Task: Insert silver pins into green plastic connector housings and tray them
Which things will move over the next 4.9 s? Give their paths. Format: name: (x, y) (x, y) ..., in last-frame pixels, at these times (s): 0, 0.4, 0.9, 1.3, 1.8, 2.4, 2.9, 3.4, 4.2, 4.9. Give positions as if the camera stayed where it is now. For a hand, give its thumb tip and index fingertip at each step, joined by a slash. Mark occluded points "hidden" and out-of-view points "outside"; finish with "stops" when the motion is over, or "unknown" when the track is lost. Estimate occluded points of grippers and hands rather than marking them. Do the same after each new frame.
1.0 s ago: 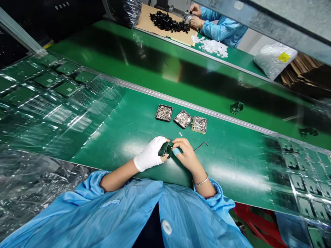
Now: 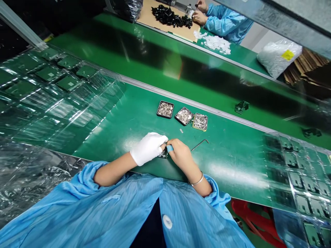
green plastic connector housing: (164, 152) (163, 151) (170, 147) (170, 146) (171, 145) (171, 145) (171, 145) (169, 140) stops
black L-shaped hex key: (200, 143) (200, 143) (190, 143) (184, 143) (178, 143) (177, 147) (188, 148) (198, 148) stops
left hand: (164, 144)/(163, 146) (163, 142)/(162, 145) (166, 153)/(168, 138) (165, 150)/(168, 138) (165, 150)/(168, 137) (165, 151)/(168, 138) (167, 151)/(169, 138) (168, 147)/(168, 131) (167, 138)/(166, 139) (167, 138)/(170, 135)
right hand: (172, 148)/(166, 146) (171, 148)/(165, 146) (197, 150)/(190, 146) (187, 150)/(181, 147) (182, 150)/(177, 148) (183, 153)/(177, 152) (185, 150)/(180, 148) (174, 147)/(169, 145) (171, 139)/(165, 135) (174, 142)/(170, 138)

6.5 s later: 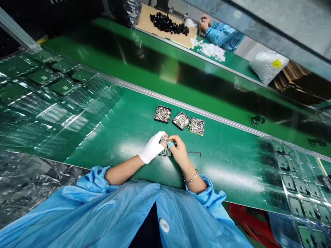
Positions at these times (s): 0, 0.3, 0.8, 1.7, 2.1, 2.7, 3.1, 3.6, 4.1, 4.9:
green plastic connector housing: (165, 148) (166, 148) (176, 136) (179, 135) (178, 133) (150, 79) (152, 79) stops
green plastic connector housing: hidden hidden hidden hidden hidden hidden hidden hidden (69, 70) (169, 155)
left hand: (166, 140)/(167, 137) (157, 129)/(156, 128) (170, 138)/(178, 128) (173, 141)/(177, 132) (173, 141)/(176, 132) (149, 86)/(145, 82) (148, 74)/(139, 67) unknown
right hand: (169, 141)/(168, 138) (176, 145)/(176, 138) unknown

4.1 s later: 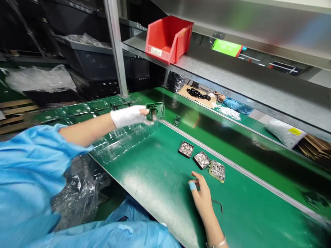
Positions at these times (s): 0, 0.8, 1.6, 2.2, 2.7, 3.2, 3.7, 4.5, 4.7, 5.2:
green plastic connector housing: (155, 112) (195, 186) (195, 186) (195, 186) (195, 186) (191, 181) (192, 176) (193, 177) (195, 178) (192, 177)
small silver pin: hidden hidden hidden (195, 181) (202, 181) (199, 179) (192, 181) hidden hidden hidden
left hand: (152, 115)/(150, 119) (182, 146)/(181, 148) (184, 145)/(183, 147) (201, 178)/(192, 181) outside (186, 193)/(190, 177) (186, 187)/(191, 176) (188, 189)/(191, 177) (188, 188)/(191, 177) (187, 178)/(193, 175)
right hand: (192, 181)/(192, 172) (198, 180)/(200, 169) (197, 181)/(195, 170) (197, 185)/(193, 182) (205, 181)/(204, 183) (203, 181)/(201, 181) (195, 185)/(192, 183) (194, 183)/(193, 182) stops

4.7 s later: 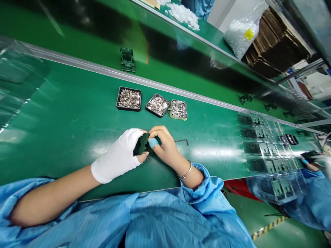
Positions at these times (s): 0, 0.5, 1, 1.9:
green plastic connector housing: (143, 144) (139, 145) (140, 144) (137, 148)
left hand: (146, 149)/(147, 135) (142, 140)/(149, 131) (144, 143)/(147, 132) (141, 136)/(140, 124)
right hand: (151, 140)/(149, 140) (152, 141)/(149, 141) (152, 139)/(149, 138) (166, 108)/(163, 107)

